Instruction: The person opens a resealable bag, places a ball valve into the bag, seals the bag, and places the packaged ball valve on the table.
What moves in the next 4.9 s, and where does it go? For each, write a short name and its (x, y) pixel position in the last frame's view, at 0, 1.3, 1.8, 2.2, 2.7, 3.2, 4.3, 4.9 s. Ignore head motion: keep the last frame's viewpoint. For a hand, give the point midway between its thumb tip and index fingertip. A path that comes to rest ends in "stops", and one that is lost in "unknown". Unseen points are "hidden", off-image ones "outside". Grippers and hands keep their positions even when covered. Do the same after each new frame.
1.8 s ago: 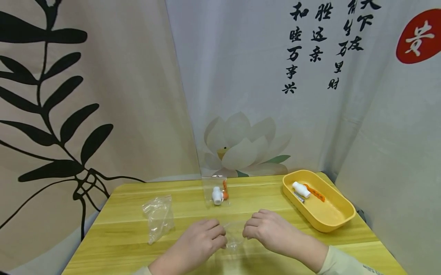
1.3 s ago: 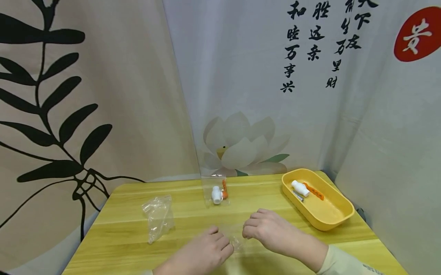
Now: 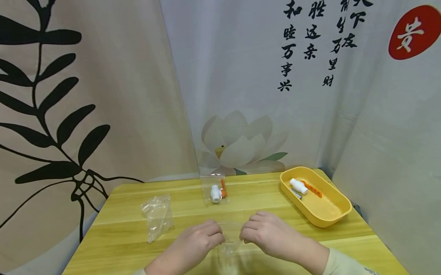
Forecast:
clear resealable plastic bag: (231, 241) (225, 236) stops
right hand: (238, 241) (254, 222) (296, 191) (303, 192) (307, 187) (306, 187) unknown

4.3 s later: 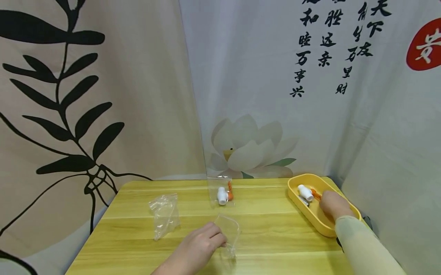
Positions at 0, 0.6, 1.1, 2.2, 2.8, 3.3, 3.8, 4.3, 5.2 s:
white ball valve with orange handle: hidden (312, 194) (320, 191) (276, 192) (253, 203) (244, 215) (243, 219) (242, 222) (244, 228)
left hand: (222, 244) (222, 242) (223, 242) (224, 240) (226, 238) (227, 238) (227, 238) (229, 239) (233, 239)

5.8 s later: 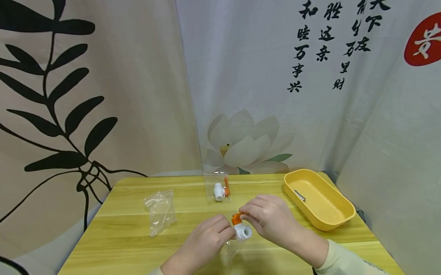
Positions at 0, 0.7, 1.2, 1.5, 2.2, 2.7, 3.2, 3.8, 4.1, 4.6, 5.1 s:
clear resealable plastic bag: (236, 241) (239, 242) (243, 243) (242, 246) (244, 247) (242, 245) (242, 246) (241, 243) (240, 242) stops
white ball valve with orange handle: (241, 229) (243, 237) (246, 241) (244, 245) (245, 249) (241, 247) (241, 247) (239, 251) (238, 248) (237, 244) (234, 248)
left hand: (231, 237) (233, 236) (235, 237) (237, 238) (241, 236) (240, 233) (239, 234) (236, 235) (236, 236) (229, 235) (224, 234)
right hand: (235, 214) (232, 223) (233, 234) (235, 231) (243, 229) (241, 225) (236, 226) (234, 235) (239, 241) (244, 230) (240, 234)

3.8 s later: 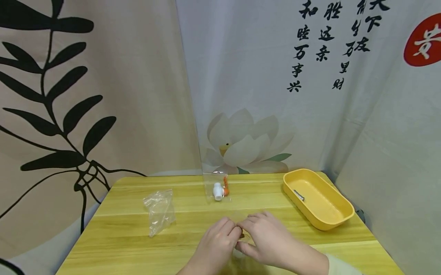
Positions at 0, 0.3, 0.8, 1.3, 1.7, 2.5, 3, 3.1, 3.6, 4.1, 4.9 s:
clear resealable plastic bag: (240, 243) (240, 241) (239, 238) (236, 240) (236, 240) (232, 242) (232, 240) (231, 237) (230, 232) stops
white ball valve with orange handle: (239, 251) (238, 248) (237, 244) (234, 248) (234, 248) (233, 247) (233, 246) (232, 244) (233, 239) stops
left hand: (236, 235) (236, 236) (228, 235) (224, 234) (224, 233) (220, 237) (217, 226) (217, 223) (215, 216) (216, 217) (215, 219)
right hand: (234, 235) (238, 240) (244, 230) (240, 234) (240, 232) (238, 232) (238, 225) (237, 223) (237, 217) stops

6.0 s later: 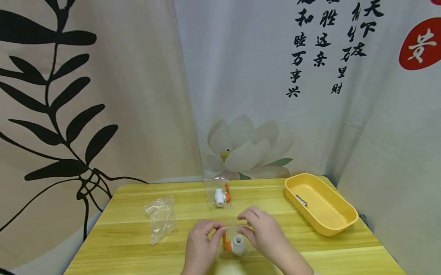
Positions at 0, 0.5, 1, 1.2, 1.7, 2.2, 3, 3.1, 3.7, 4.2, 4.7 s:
right hand: (234, 224) (224, 230) stops

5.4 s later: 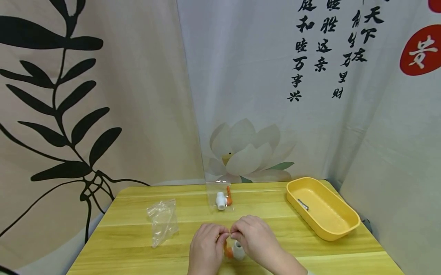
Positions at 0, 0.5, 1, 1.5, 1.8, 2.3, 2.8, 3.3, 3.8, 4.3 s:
right hand: (227, 234) (230, 233) (231, 233) (234, 235) (233, 233) (237, 233) (240, 232) (241, 233) (243, 234) (244, 235)

